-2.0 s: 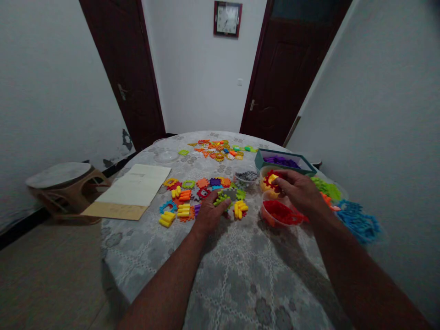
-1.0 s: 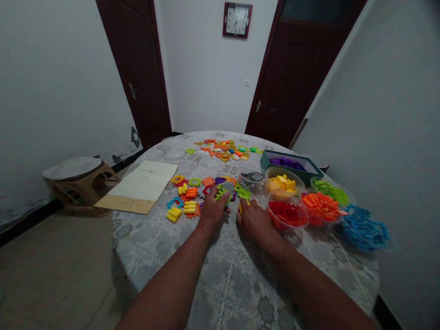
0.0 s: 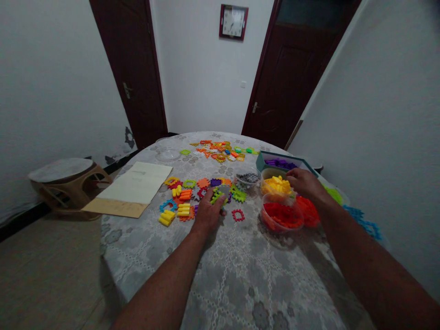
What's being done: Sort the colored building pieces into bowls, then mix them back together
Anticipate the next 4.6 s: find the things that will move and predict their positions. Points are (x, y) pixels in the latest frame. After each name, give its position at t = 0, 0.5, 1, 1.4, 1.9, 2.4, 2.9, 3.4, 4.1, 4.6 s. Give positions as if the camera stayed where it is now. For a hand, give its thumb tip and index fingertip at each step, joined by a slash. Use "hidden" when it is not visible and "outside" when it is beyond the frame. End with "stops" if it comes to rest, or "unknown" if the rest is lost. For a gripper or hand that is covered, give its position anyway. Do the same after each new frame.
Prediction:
red toothed frame piece: (238, 215) (243, 216) (248, 216) hidden hidden hidden hidden hidden hidden hidden
gray toothed square tile: (224, 190) (224, 190) (228, 192) (238, 204) (245, 204) (256, 167) (249, 177) hidden hidden hidden
green toothed frame piece: (217, 194) (217, 195) (220, 197) (229, 209) (231, 210) (233, 207) (238, 206) (253, 188) (263, 169) (333, 175)
left hand: (227, 195)/(223, 191) (227, 195)/(223, 191) (230, 197)/(228, 195) (239, 207)/(238, 202) (240, 209)/(241, 201) (240, 210)/(240, 203) (241, 217)/(241, 197) (242, 214)/(240, 208) (237, 215)/(239, 203) (241, 212)/(238, 201)
right hand: (289, 178)/(285, 178) (243, 221)/(234, 214) (255, 217)/(248, 218) (282, 195)/(278, 192) (252, 204)/(247, 202) (264, 170)/(258, 165) (247, 195)/(242, 196) (258, 182)/(254, 182) (269, 169)/(267, 168) (341, 176)/(337, 173)

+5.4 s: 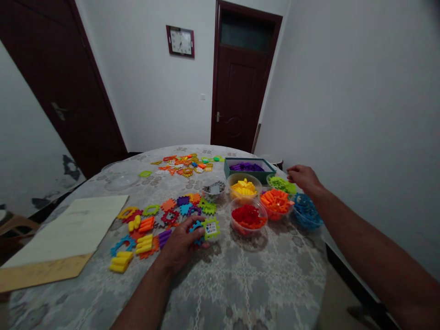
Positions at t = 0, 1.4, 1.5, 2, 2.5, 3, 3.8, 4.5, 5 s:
green square tile with white label: (211, 228) (278, 182) stops
blue toothed frame piece: (197, 229) (201, 229) (201, 230) (204, 234) (222, 224) (316, 203) (304, 203) (302, 204) hidden
orange toothed square tile: hidden (203, 232) (202, 234) (208, 237) (205, 228) (206, 227) (208, 229) (213, 243) (252, 220)
left hand: (209, 227)/(206, 219) (203, 232)/(206, 217) (204, 232)/(207, 217) (208, 234)/(211, 220) (209, 230)/(211, 219) (211, 228)/(208, 215) (211, 225)/(207, 225) (215, 233)/(217, 232) (211, 230)/(214, 230)
right hand: (289, 172)/(287, 171) (284, 173)/(280, 172) (283, 173)/(278, 171) (219, 234)/(213, 223) (232, 224)/(224, 216) (325, 202)/(323, 200) (307, 203)/(303, 200) (221, 247)/(214, 246) (257, 216)/(255, 217)

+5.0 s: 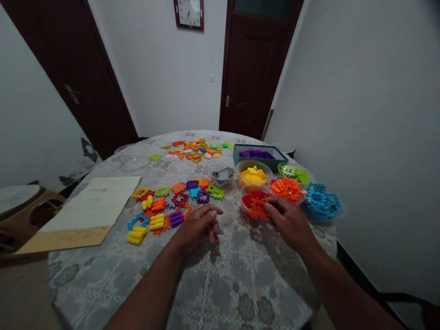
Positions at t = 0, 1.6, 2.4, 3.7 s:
yellow ridged piece: (137, 235) (137, 235) hidden (181, 238)
yellow ridged piece: (147, 203) (147, 203) hidden (169, 205)
left hand: (219, 213)/(221, 214) (206, 217)/(207, 213) unknown
right hand: (266, 203)/(264, 204) (223, 234)/(215, 234) (197, 252)/(188, 239) (191, 250)/(190, 224)

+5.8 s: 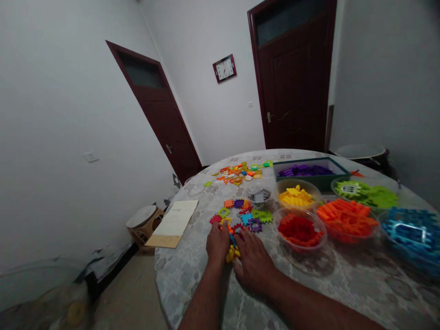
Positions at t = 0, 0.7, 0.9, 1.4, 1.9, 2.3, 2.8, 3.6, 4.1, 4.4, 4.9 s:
yellow ridged piece: (233, 252) (238, 247) (241, 245) (245, 240) (248, 236) (247, 234) (254, 231) (256, 230) (298, 179) (292, 193) hidden
yellow ridged piece: hidden hidden hidden hidden (236, 240) (234, 235) (233, 236) (231, 234) (232, 233) (230, 232) (226, 231)
blue toothed frame piece: (233, 239) (235, 236) (236, 234) (234, 233) (233, 228) (232, 224) (230, 222) hidden hidden hidden hidden
orange toothed square tile: hidden hidden (233, 256) (239, 259) (241, 256) (240, 253) (239, 251) (237, 250) (237, 248) (237, 246) (234, 246)
right hand: (237, 261)/(235, 237) (242, 253)/(237, 235) (243, 249)/(237, 233) (246, 244)/(239, 230) (245, 238)/(239, 225) (245, 238)/(238, 220) (242, 233)/(246, 214) (248, 236)/(242, 221) (296, 179)/(293, 173) (303, 176)/(296, 169) (254, 235)/(247, 230)

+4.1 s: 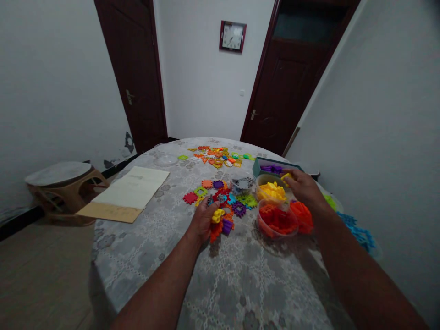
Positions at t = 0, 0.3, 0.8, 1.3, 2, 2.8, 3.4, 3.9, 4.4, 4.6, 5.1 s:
yellow ridged piece: (284, 177) (274, 188) hidden hidden hidden hidden hidden hidden hidden hidden hidden
yellow ridged piece: (218, 215) (216, 214) (214, 213) (215, 213) (220, 220) (223, 222) (221, 219) (222, 218) (222, 219) (223, 219) (229, 210)
purple ridged piece: (228, 226) (227, 227) (225, 229) (229, 234) (276, 175) (269, 179) (265, 181) stops
red toothed frame piece: (220, 199) (218, 198) (215, 198) (216, 197) (229, 198) (246, 199) (284, 185) (289, 186) hidden hidden hidden
left hand: (222, 202)/(213, 194) (220, 200)/(212, 193) (218, 199)/(211, 194) (219, 199)/(212, 194) (225, 205)/(219, 196) (230, 207)/(225, 202) (228, 205)/(223, 203) (227, 205)/(223, 203) (227, 204)/(223, 205) stops
right hand: (285, 177)/(281, 171) (290, 175)/(284, 168) (245, 220)/(236, 215) (230, 238)/(225, 235) (280, 176)/(276, 172) (253, 202)/(248, 197) (291, 186)/(289, 185) (293, 186)/(289, 185) (283, 199)/(278, 198) (239, 219)/(233, 210) (237, 213)/(234, 210)

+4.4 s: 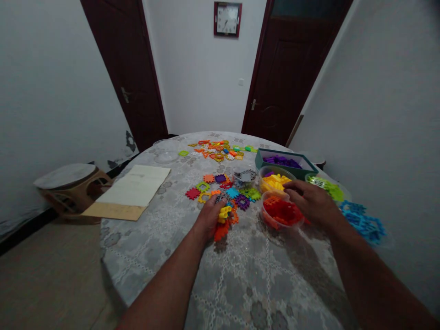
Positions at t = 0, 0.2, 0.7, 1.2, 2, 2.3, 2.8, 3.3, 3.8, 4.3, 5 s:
yellow ridged piece: (225, 213) (225, 213) (231, 204) (250, 193) (274, 179) hidden hidden hidden hidden hidden hidden
yellow ridged piece: hidden hidden (220, 218) (220, 218) (221, 213) (222, 212) (223, 212) (222, 212) (226, 218) (222, 215) (216, 207)
blue toothed frame piece: hidden hidden (223, 212) (223, 211) (231, 206) (250, 199) (378, 206) (357, 210) (355, 212) hidden hidden
gray toothed frame piece: (221, 199) (222, 198) (221, 198) (223, 200) (221, 200) (223, 198) (227, 199) (226, 200) (234, 204) (243, 184) (242, 177)
orange toothed square tile: (221, 231) (222, 231) (220, 230) (219, 230) (219, 231) (217, 228) (218, 227) (216, 227) (220, 231) (218, 230) (217, 221)
left hand: (229, 198)/(225, 199) (228, 198)/(225, 198) (226, 198)/(223, 198) (226, 204)/(224, 200) (233, 201)/(230, 197) (228, 195)/(226, 197) (233, 199)/(227, 195) (233, 200)/(227, 194) (237, 205)/(232, 204) (231, 200)/(230, 203) (214, 190)/(221, 198)
right hand: (287, 190)/(281, 189) (242, 212)/(235, 204) (239, 206)/(236, 204) unknown

